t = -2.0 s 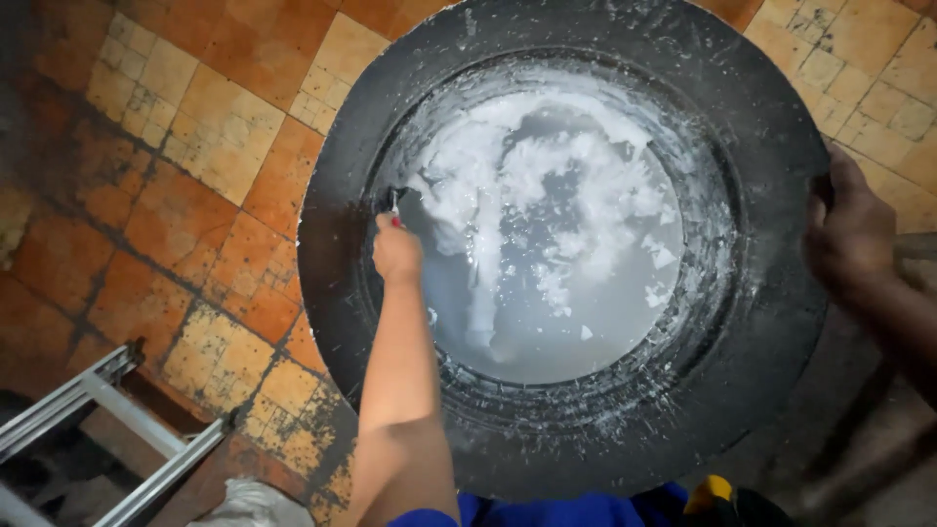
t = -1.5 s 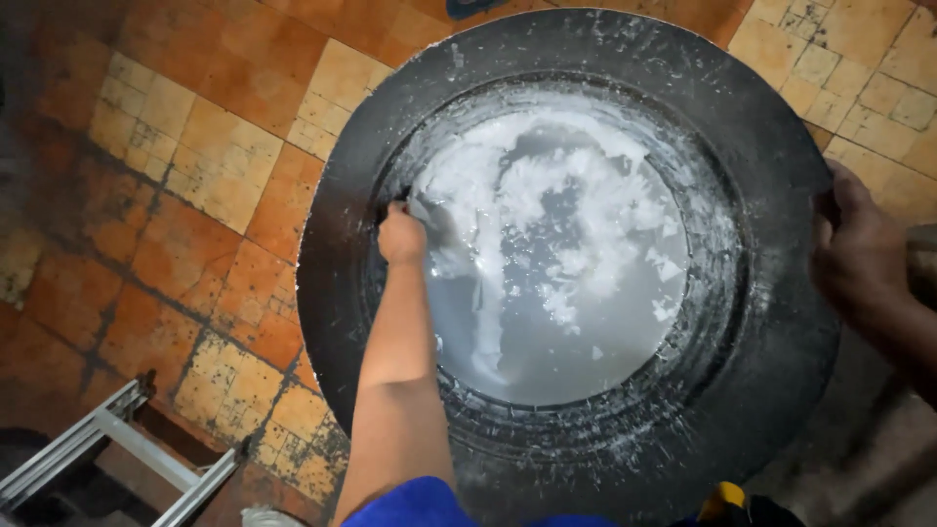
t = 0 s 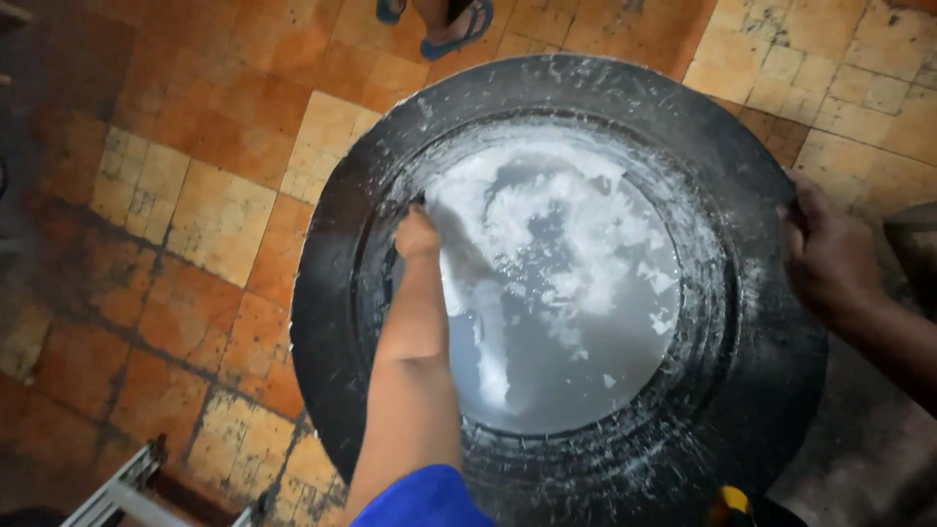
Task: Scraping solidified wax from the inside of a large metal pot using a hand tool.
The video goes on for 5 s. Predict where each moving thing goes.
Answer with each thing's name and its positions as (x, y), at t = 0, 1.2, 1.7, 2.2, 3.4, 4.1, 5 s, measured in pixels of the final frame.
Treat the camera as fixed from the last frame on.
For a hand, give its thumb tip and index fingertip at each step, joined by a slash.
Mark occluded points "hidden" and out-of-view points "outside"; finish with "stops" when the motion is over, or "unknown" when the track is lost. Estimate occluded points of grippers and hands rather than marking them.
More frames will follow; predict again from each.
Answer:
red-handled metal scraper: (417, 202) (439, 178) (387, 211) (407, 222) (381, 238) (388, 257) (459, 159)
left hand: (417, 220)/(421, 215) (440, 190)/(444, 185) (396, 229)/(387, 226) (407, 245)/(405, 236) (389, 257)/(375, 239) (390, 278)/(386, 269) (450, 165)/(452, 169)

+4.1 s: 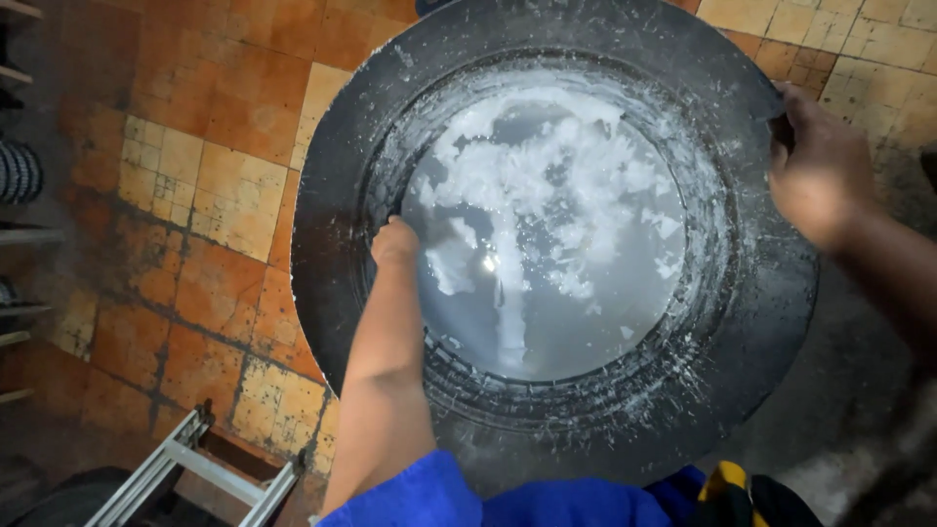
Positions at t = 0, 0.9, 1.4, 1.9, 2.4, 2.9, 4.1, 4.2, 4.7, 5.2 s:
red-handled metal scraper: (394, 214) (457, 110) (467, 104) (493, 88) (486, 106) (511, 76) (587, 350) (590, 362) (578, 361) (681, 300)
left hand: (396, 234)/(393, 227) (448, 117)/(452, 122) (455, 117)/(460, 115) (482, 101)/(488, 103) (480, 123)/(482, 126) (511, 89)/(507, 98) (602, 408)/(588, 378) (603, 412)/(592, 386) (595, 407)/(582, 389) (710, 336)/(678, 323)
right hand: (783, 134)/(778, 79) (778, 127)/(783, 92) (789, 127)/(779, 84) (778, 128)/(781, 87) (777, 127)/(775, 81) (771, 118)/(767, 83) (799, 103)/(777, 74) (794, 94)/(776, 67) (802, 87)/(792, 51) outside

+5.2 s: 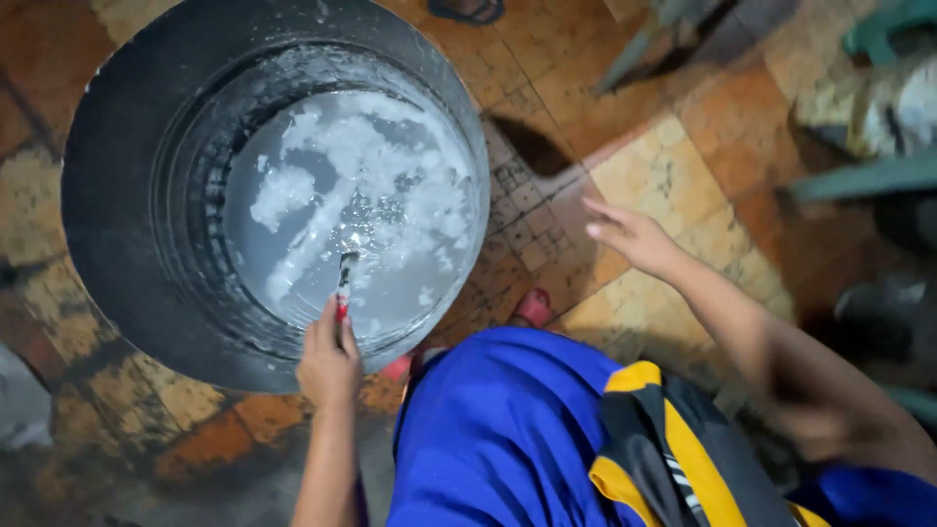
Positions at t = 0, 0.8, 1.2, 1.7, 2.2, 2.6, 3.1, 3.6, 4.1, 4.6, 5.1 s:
red-handled metal scraper: (344, 284) (325, 300) (456, 181) (473, 172) (458, 164) (470, 158) (453, 161) (458, 140) (444, 141) (445, 127) (427, 124)
left hand: (344, 317)/(330, 296) (329, 307)/(318, 293) (451, 192)/(458, 190) (473, 176)/(478, 181) (456, 172)/(460, 175) (473, 163)/(481, 169) (452, 167)/(456, 173) (457, 141)/(461, 150) (442, 149)/(447, 159) (441, 126)/(450, 136) (426, 130)/(435, 140)
right hand: (588, 226)/(584, 196) (451, 55)/(443, 6) (407, 6)/(399, 2) outside (404, 7)/(384, 1) (405, 7)/outside (404, 8)/outside (408, 11)/(390, 1) (414, 13)/(396, 3) (403, 12)/outside (415, 16)/(394, 4)

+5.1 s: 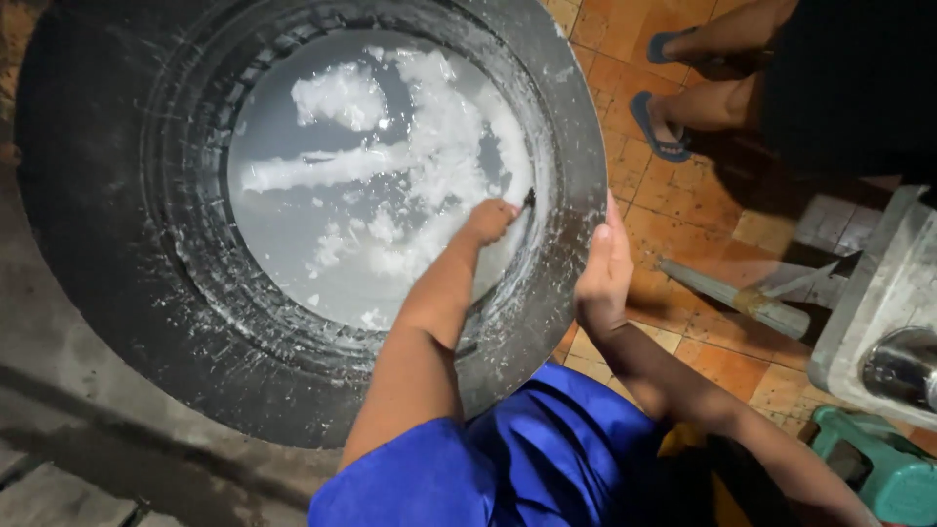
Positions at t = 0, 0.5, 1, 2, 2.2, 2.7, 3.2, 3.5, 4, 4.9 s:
red-handled metal scraper: (524, 203) (531, 194) (530, 179) (534, 163) (526, 155) (519, 146) (512, 133) (508, 118) (496, 139) (527, 158)
left hand: (518, 209)/(515, 219) (530, 199)/(523, 211) (525, 189)/(522, 200) (530, 156)/(528, 169) (521, 159)/(521, 172) (517, 152)/(517, 163) (507, 140)/(508, 162) (506, 124)/(499, 136) (495, 148)/(484, 157) (522, 167)/(516, 168)

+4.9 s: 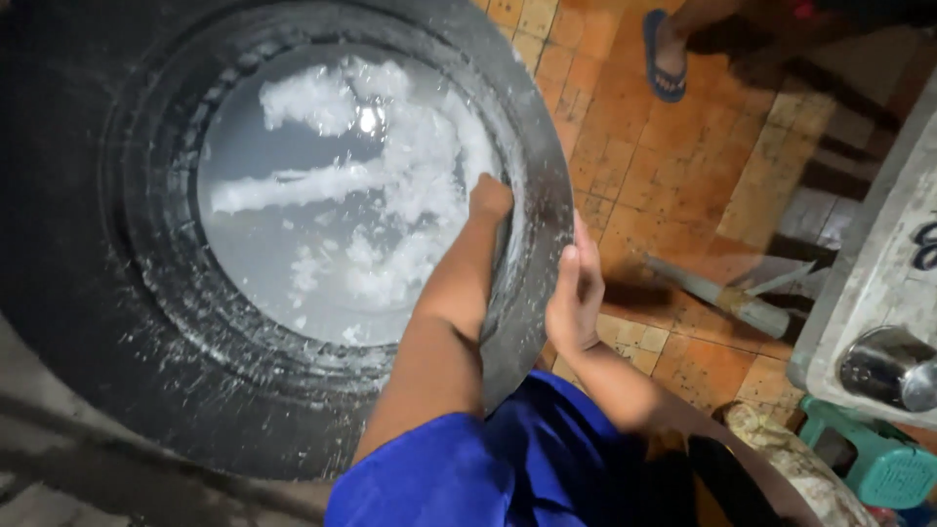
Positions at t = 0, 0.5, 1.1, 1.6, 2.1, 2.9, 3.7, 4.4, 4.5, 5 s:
red-handled metal scraper: (502, 179) (498, 233) (506, 227) (499, 254) (493, 245) (493, 276) (466, 281) (460, 285) (464, 302) (451, 302)
left hand: (497, 188)/(491, 188) (496, 234)/(487, 234) (494, 230)/(491, 228) (491, 257)/(487, 255) (481, 244)/(480, 244) (483, 271)/(481, 272) (459, 284)/(455, 279) (455, 285)/(449, 280) (459, 298)/(456, 294) (446, 303)/(444, 296)

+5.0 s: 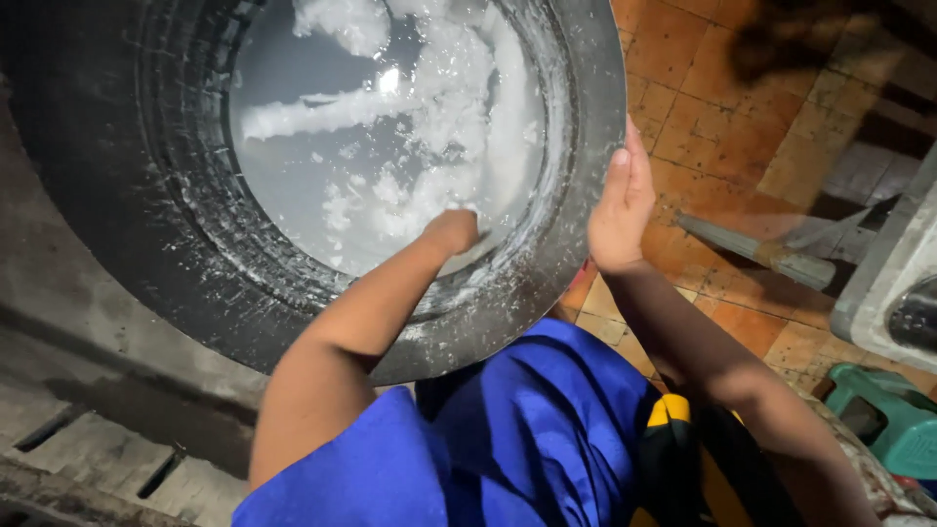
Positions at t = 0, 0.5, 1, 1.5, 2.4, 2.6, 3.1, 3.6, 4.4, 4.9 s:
red-handled metal scraper: (480, 233) (475, 235) (472, 224) (517, 226) (535, 145) (531, 196) (542, 173) (514, 97) (524, 91) (518, 178)
left hand: (476, 232)/(473, 228) (470, 237)/(466, 236) (468, 235)/(461, 232) (516, 244)/(515, 238) (542, 152)/(532, 154) (530, 205)/(529, 203) (539, 175)/(539, 170) (517, 109)/(514, 104) (533, 102)/(531, 99) (510, 199)/(506, 191)

